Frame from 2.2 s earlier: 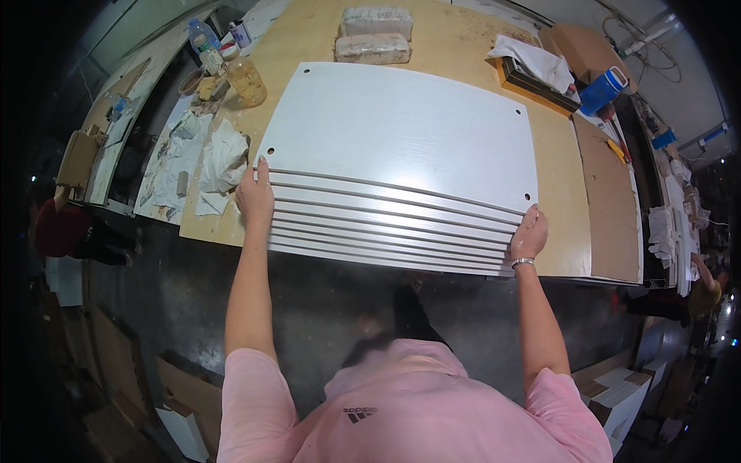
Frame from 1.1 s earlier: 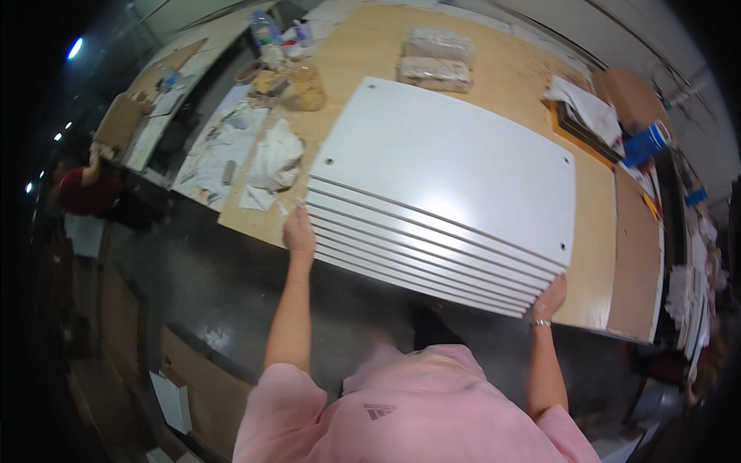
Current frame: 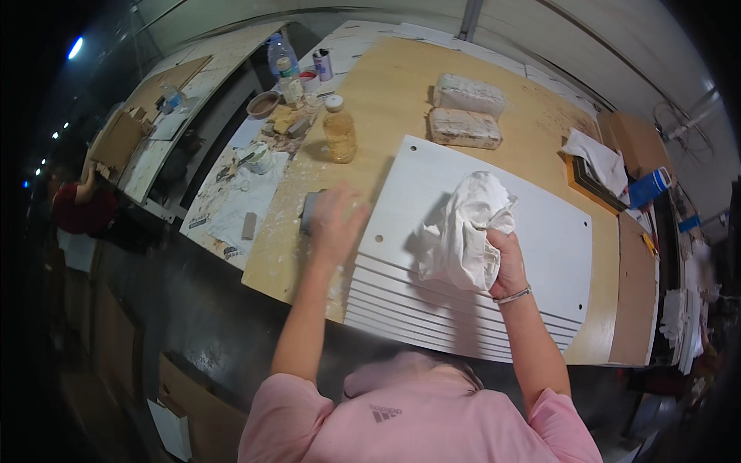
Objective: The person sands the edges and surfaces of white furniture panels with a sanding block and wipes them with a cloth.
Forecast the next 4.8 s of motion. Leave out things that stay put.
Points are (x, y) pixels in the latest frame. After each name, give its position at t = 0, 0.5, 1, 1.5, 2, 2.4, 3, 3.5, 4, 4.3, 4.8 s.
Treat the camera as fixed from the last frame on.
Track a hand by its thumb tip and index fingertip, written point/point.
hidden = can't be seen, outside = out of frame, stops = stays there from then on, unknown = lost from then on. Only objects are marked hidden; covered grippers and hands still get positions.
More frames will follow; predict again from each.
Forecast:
white wiping cloth: (467, 231) (543, 213) (532, 219) stops
wide gray sanding block: (310, 211) (330, 219) (553, 307) (482, 291) (305, 266) (337, 289) (535, 351) (540, 348) (553, 358) (429, 349) (346, 315)
left hand: (363, 220)/(353, 199) (337, 237)/(322, 207) (530, 321)/(535, 303) (509, 306)/(508, 287) (334, 265)/(304, 253) (362, 295)/(336, 285) (519, 358)/(523, 348) (536, 356)/(537, 348) (548, 364)/(545, 358) (437, 348)/(419, 344) (358, 317)/(336, 310)
right hand: (485, 229)/(474, 212) (553, 240)/(550, 219) (534, 245)/(534, 221) (537, 243)/(535, 219) (538, 245)/(535, 220) (542, 244)/(538, 220) (541, 240)/(538, 218) (531, 235)/(530, 215) (530, 236)/(529, 217) (530, 238)/(529, 218) (540, 241)/(537, 218)

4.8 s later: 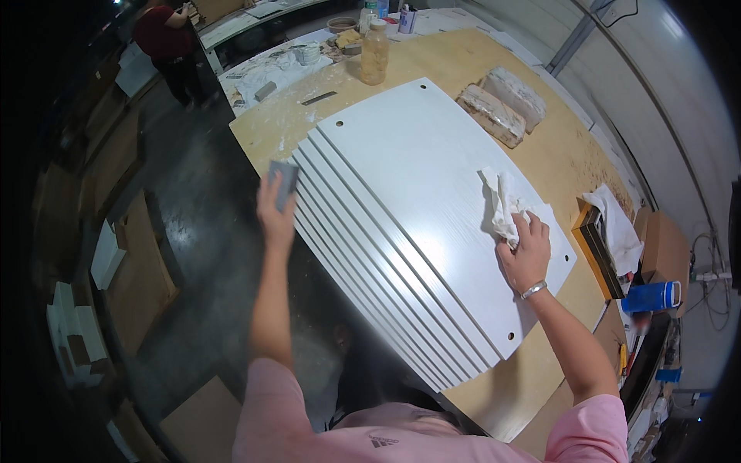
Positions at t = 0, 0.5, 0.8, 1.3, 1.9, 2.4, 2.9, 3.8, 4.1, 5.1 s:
white wiping cloth: (505, 206) (501, 191) (497, 181) (511, 352) (457, 390) (448, 419) (474, 428) (517, 235) stops
wide gray sanding block: (281, 182) (374, 307) (457, 405) (378, 392) (264, 186) (301, 120) stops
narrow gray sponge block: (265, 90) (265, 90) (265, 90) (265, 90) (265, 90) (273, 89) (277, 79) (332, 87) (298, 67) (308, 51)
left hand: (292, 198)/(279, 175) (378, 322)/(372, 303) (445, 412)/(454, 401) (382, 402)/(376, 385) (277, 207)/(263, 179) (273, 99)/(268, 90) (273, 88)/(275, 86) (297, 98)/(304, 101) (296, 62)/(296, 62) (303, 54)/(304, 53)
right hand: (506, 244)/(515, 216) (505, 238)/(516, 218) (502, 230)/(509, 215) (509, 365)/(513, 352) (442, 381)/(464, 377) (452, 396)/(467, 383) (475, 403)/(487, 405) (344, 109)/(342, 109) (308, 86)/(305, 89) (319, 67)/(315, 70)

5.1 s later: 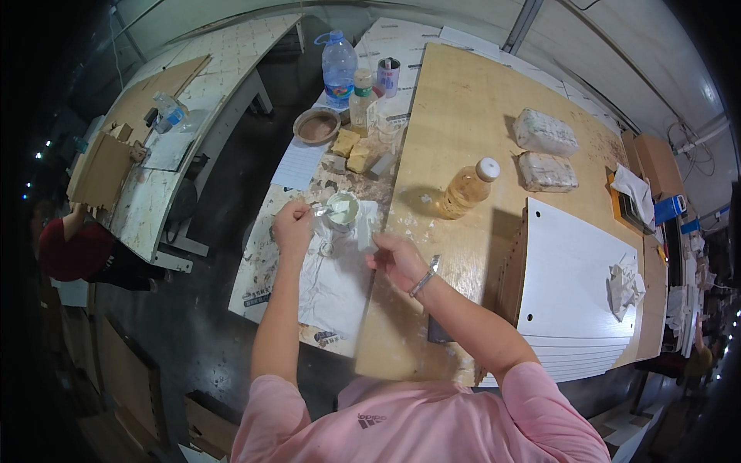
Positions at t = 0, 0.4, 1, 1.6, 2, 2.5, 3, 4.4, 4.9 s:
white wiping cloth: (624, 286) (624, 286) (624, 286) (624, 286) (624, 286) (624, 286) (626, 263) (622, 275) (623, 276)
narrow gray sponge block: (365, 234) (362, 216) (353, 218) (372, 238) (393, 261) (415, 310) (523, 355) (642, 348) (634, 353)
left hand: (310, 213)/(310, 210) (322, 231)/(323, 227) (323, 232)/(324, 232) (323, 222)/(323, 219) (373, 271)/(380, 260) (406, 325)/(395, 301) (507, 356)/(500, 353) (622, 350)/(625, 347) (616, 355)/(621, 353)
right hand: (376, 235)/(373, 240) (374, 214)/(370, 219) (370, 216)/(366, 223) (390, 238)/(381, 243) (403, 262)/(390, 267) (587, 269)/(591, 256) (621, 258)/(624, 244) (603, 285)/(605, 271) (604, 286)/(606, 273)

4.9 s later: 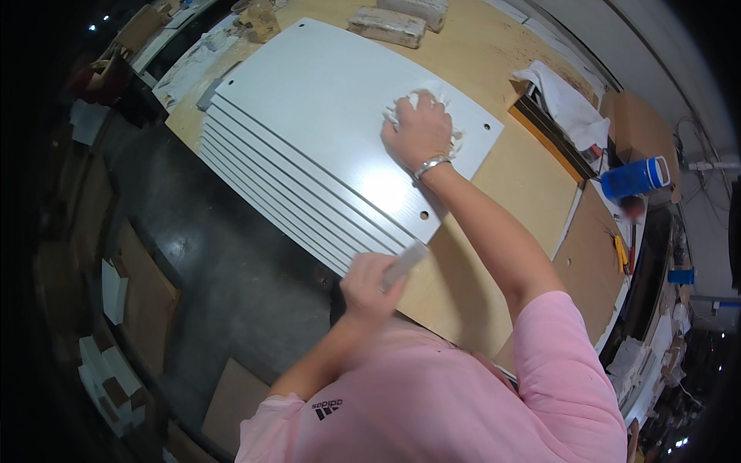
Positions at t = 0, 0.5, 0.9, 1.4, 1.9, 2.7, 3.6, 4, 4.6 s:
white wiping cloth: (419, 110) (408, 103) stops
narrow gray sponge block: (404, 264) (232, 142) (195, 121) (376, 260) (393, 276) (193, 130) (343, 261) (215, 161) (237, 174)
left hand: (398, 272)/(394, 261) (236, 151)/(226, 145) (198, 129)/(191, 127) (378, 269)/(369, 260) (382, 279)/(374, 272) (198, 137)/(190, 134) (343, 270)/(333, 262) (218, 171)/(208, 166) (242, 186)/(231, 179)
right hand: (390, 124)/(402, 111) (401, 130)/(407, 112) (401, 131)/(408, 110) (396, 125)/(402, 110) (397, 123)/(405, 110) (408, 129)/(413, 109) stops

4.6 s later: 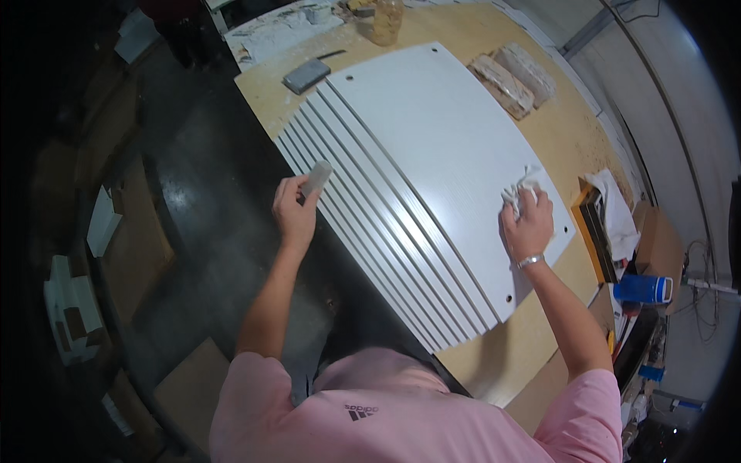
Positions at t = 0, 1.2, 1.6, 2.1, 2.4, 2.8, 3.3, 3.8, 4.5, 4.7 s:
white wiping cloth: (523, 189) (524, 188) (522, 187) (518, 180) (517, 181) (517, 182) (522, 183) (523, 185) (527, 196) (535, 204)
narrow gray sponge block: (316, 179) (265, 124) (322, 209) (417, 341) (439, 368) (440, 351) (476, 324) (460, 298) (278, 88) (291, 126)
left hand: (317, 195)/(309, 183) (265, 135)/(259, 127) (321, 223)/(316, 212) (415, 347)/(413, 343) (431, 368)/(431, 364) (434, 357)/(436, 353) (468, 339)/(472, 333) (455, 304)/(455, 297) (282, 101)/(275, 94) (285, 132)/(280, 121)
right hand: (509, 206)/(518, 192) (511, 208)/(520, 193) (509, 202)/(519, 191) (503, 191)/(512, 182) (499, 191)/(508, 180) (499, 191)/(507, 181) (498, 194)/(506, 184) (498, 199)/(506, 190) (516, 215)/(524, 199) (525, 224)/(533, 206)

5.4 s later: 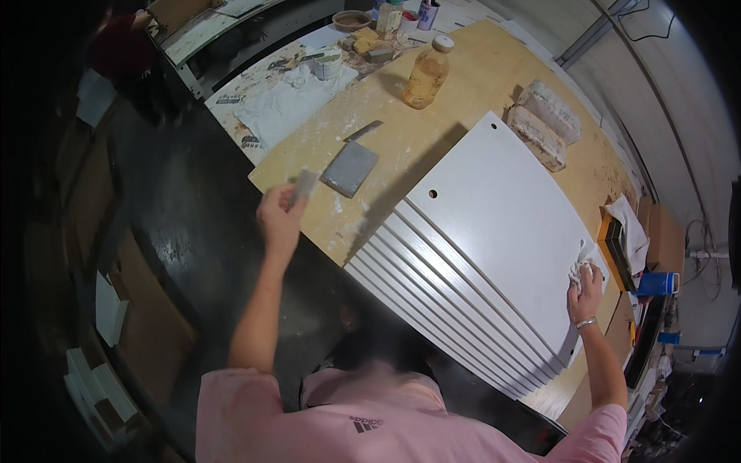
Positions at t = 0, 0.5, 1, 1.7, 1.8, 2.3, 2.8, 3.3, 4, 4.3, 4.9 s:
white wiping cloth: (585, 262) (581, 263) (508, 232) (544, 390) (536, 389) (508, 361) (547, 335) (493, 347) (402, 273) (388, 247) (499, 309)
narrow gray sponge block: (302, 185) (289, 120) stops
left hand: (305, 199)/(295, 189) (375, 146)/(371, 120) (509, 280)/(520, 246) (532, 402)/(544, 398) (530, 403)/(541, 398) (503, 384)/(517, 373) (541, 364)/(552, 357) (489, 367)/(494, 359) (418, 294)/(419, 278) (411, 272)/(422, 248) (499, 336)/(518, 327)
right hand: (577, 286)/(582, 266) (578, 262)/(585, 251) (570, 269)/(581, 246) (564, 264)/(574, 243) (565, 264)/(574, 243) (565, 263)/(575, 242) (565, 263)/(574, 243) (567, 262)/(576, 241) (568, 266)/(577, 246) (571, 271)/(579, 249) (573, 271)/(582, 249)

